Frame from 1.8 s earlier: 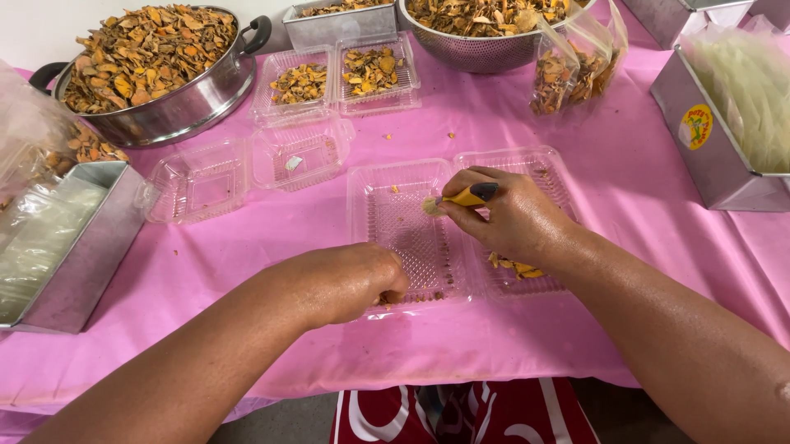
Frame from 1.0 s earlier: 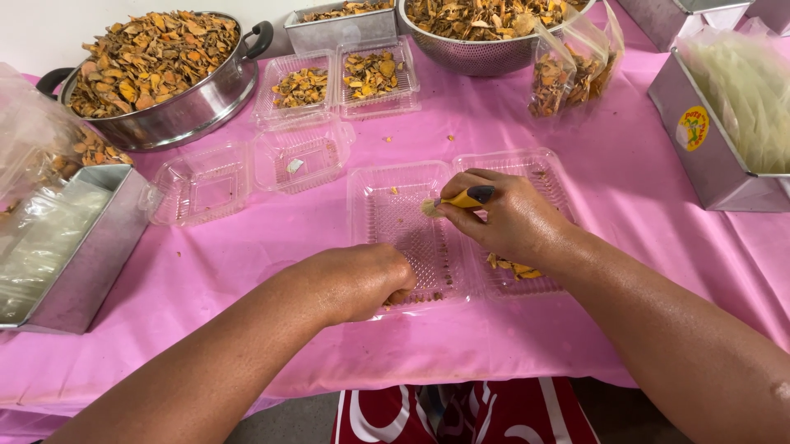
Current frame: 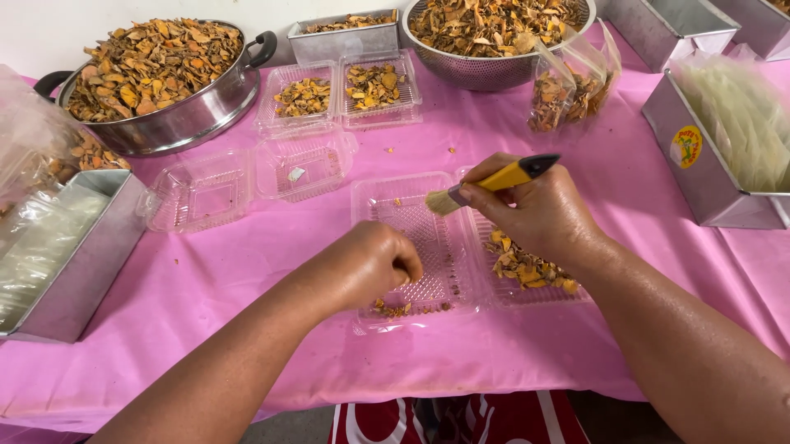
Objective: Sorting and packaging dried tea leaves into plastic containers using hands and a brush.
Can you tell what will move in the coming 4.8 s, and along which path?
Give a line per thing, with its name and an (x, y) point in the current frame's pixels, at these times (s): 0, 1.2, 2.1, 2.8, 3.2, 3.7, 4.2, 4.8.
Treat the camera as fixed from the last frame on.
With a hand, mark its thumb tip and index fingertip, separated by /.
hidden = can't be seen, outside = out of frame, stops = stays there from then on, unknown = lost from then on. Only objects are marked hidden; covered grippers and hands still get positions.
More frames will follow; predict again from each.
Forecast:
yellow-handled brush: (491, 183) (588, 109) (542, 132) (578, 113) (483, 183) (472, 196) stops
left hand: (401, 284)/(413, 287) (511, 221)/(509, 200) (384, 200)/(389, 209) (489, 226)/(488, 225) (452, 251)/(467, 260) (389, 307)/(400, 322) (388, 291)/(392, 310) (379, 288)/(380, 312)
right hand: (466, 193)/(466, 181) (555, 98)/(561, 99) (512, 134)/(514, 128) (542, 108)/(545, 104) (457, 192)/(459, 180) (453, 207)/(453, 198) stops

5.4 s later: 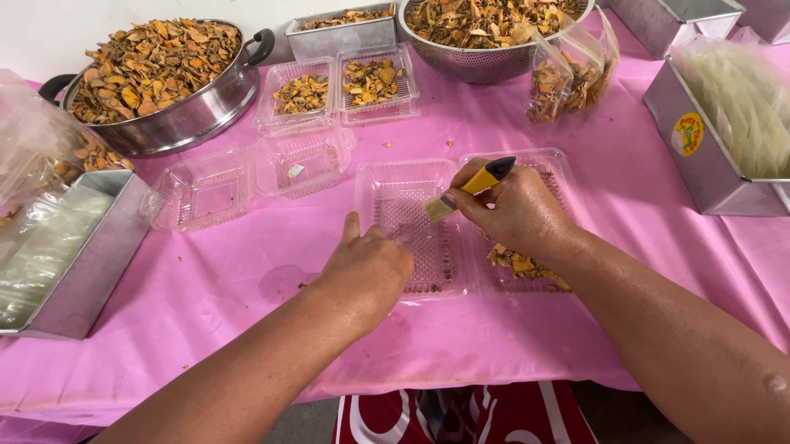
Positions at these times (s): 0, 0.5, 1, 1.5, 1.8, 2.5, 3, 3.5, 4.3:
yellow-handled brush: (470, 187) (472, 185) (475, 185) (501, 157) (555, 119) (549, 121) (516, 147) stops
left hand: (377, 279)/(389, 286) (374, 285)/(388, 287) (369, 281)/(378, 283) (412, 194)/(406, 175) (417, 169)/(404, 157) (393, 279)/(400, 277) (384, 280)/(387, 286) (362, 267)/(375, 263) (363, 259)/(374, 256)
right hand: (454, 194)/(451, 185) (455, 196)/(451, 184) (459, 192)/(456, 183) (473, 159)/(473, 158) (516, 116)/(527, 114) (511, 119)/(515, 118) (482, 152)/(485, 146) stops

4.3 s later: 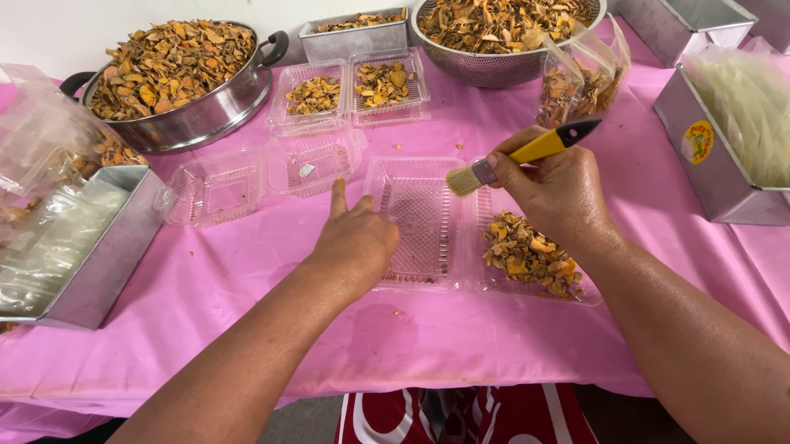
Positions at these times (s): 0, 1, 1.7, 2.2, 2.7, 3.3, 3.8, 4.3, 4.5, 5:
yellow-handled brush: (522, 154) (520, 157) (519, 159) (520, 159) (530, 153) (549, 136) (541, 143) (541, 143) (541, 143) (585, 115)
left hand: (371, 259)/(382, 257) (384, 262)/(394, 251) (381, 249)/(397, 245) (384, 255)/(390, 255) (405, 251)/(410, 247) (439, 234)/(459, 231) (410, 265)/(414, 262) (405, 259)/(407, 259) (405, 255)/(406, 257) (471, 184)/(470, 176)
right hand: (490, 158)/(493, 152) (492, 161)/(494, 155) (491, 163)/(492, 158) (490, 164)/(490, 157) (496, 154)/(497, 150) (516, 138)/(522, 130) (509, 146)/(513, 138) (510, 145)/(512, 139) (508, 146)/(511, 138) (554, 107)/(561, 111)

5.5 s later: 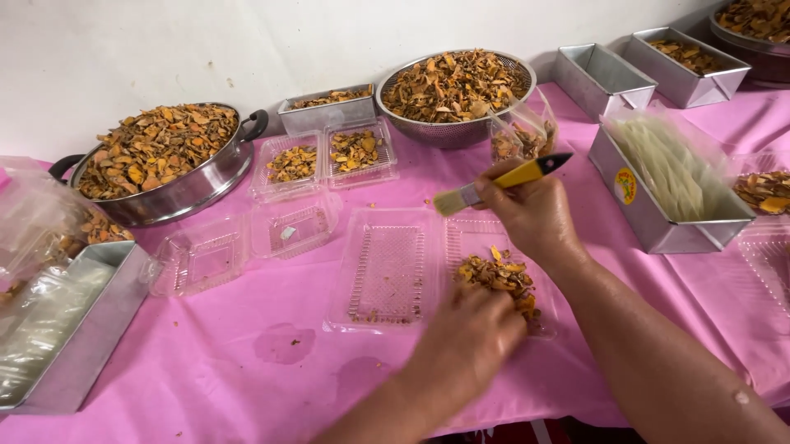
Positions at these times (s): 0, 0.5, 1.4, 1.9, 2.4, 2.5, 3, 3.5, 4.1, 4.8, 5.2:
yellow-handled brush: (502, 181) (397, 304) (430, 322) (430, 322) (424, 307) (423, 301) (390, 298) (390, 298) (390, 298) hidden hidden
small clear plastic bag: hidden hidden hidden hidden hidden hidden hidden (707, 82) (404, 203) (406, 205) (395, 218)
right hand: (474, 188)/(478, 181) (394, 310)/(378, 304) (596, 187)/(580, 169) (535, 350)/(498, 289) (430, 374)/(437, 363) (433, 363)/(426, 351) (553, 190)/(549, 156) outside/(783, 136) (448, 181)/(442, 184) (465, 180)/(453, 191) (456, 212)/(438, 209)

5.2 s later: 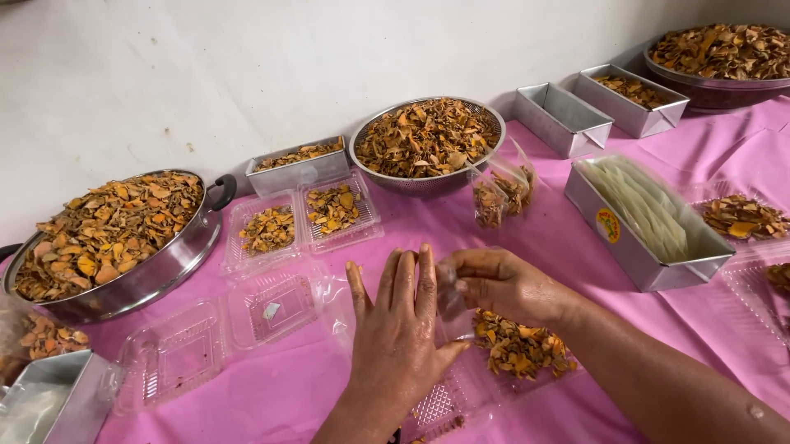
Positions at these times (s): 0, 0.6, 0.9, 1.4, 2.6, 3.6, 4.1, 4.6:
small clear plastic bag: (395, 302) (398, 311) (403, 311) (392, 319) (395, 347) (394, 344) (404, 339) (407, 338)
handful of dried orange-brown pieces: hidden hidden hidden hidden (504, 328) (479, 283) stops
left hand: (471, 350)/(425, 245) (472, 337)/(432, 249) (468, 335)/(440, 253) (472, 358)/(476, 267) (464, 365)/(420, 258) (474, 363)/(419, 261) (495, 355)/(426, 259) (496, 358)/(432, 260)
right hand: (459, 290)/(440, 289) (441, 290)/(439, 298) (442, 294)/(443, 295) (442, 319)/(432, 287) (521, 351)/(478, 304) (473, 302)/(457, 279) (473, 303)/(462, 281) (471, 302)/(464, 281)

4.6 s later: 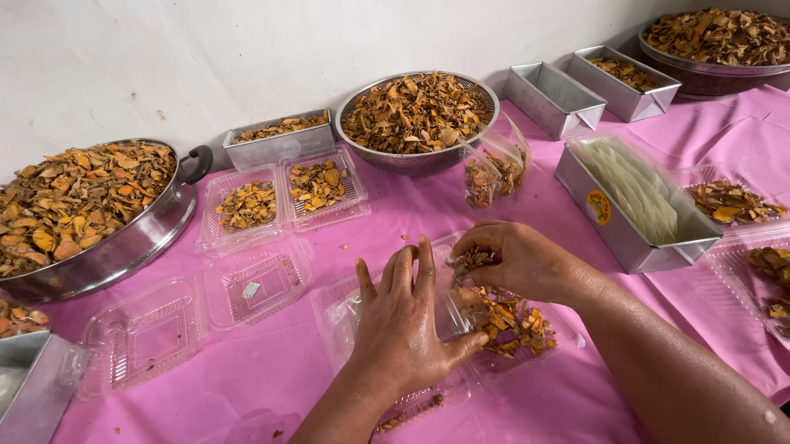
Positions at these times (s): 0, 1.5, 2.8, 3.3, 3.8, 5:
small clear plastic bag: (395, 318) (408, 299) (388, 262) (445, 298) (457, 320) (354, 279)
handful of dried orange-brown pieces: (473, 261) (440, 276) (395, 270) (441, 308) (450, 324) hidden
left hand: (486, 339)/(423, 238) (472, 308)/(407, 222) (442, 294)/(296, 216) (454, 350)/(377, 210) (484, 379)/(419, 213) (410, 310)/(363, 211)
right hand: (461, 282)/(454, 261) (462, 266)/(444, 222) (486, 227)/(472, 227) (474, 305)/(458, 237) (504, 334)/(489, 329) (465, 318)/(434, 309)

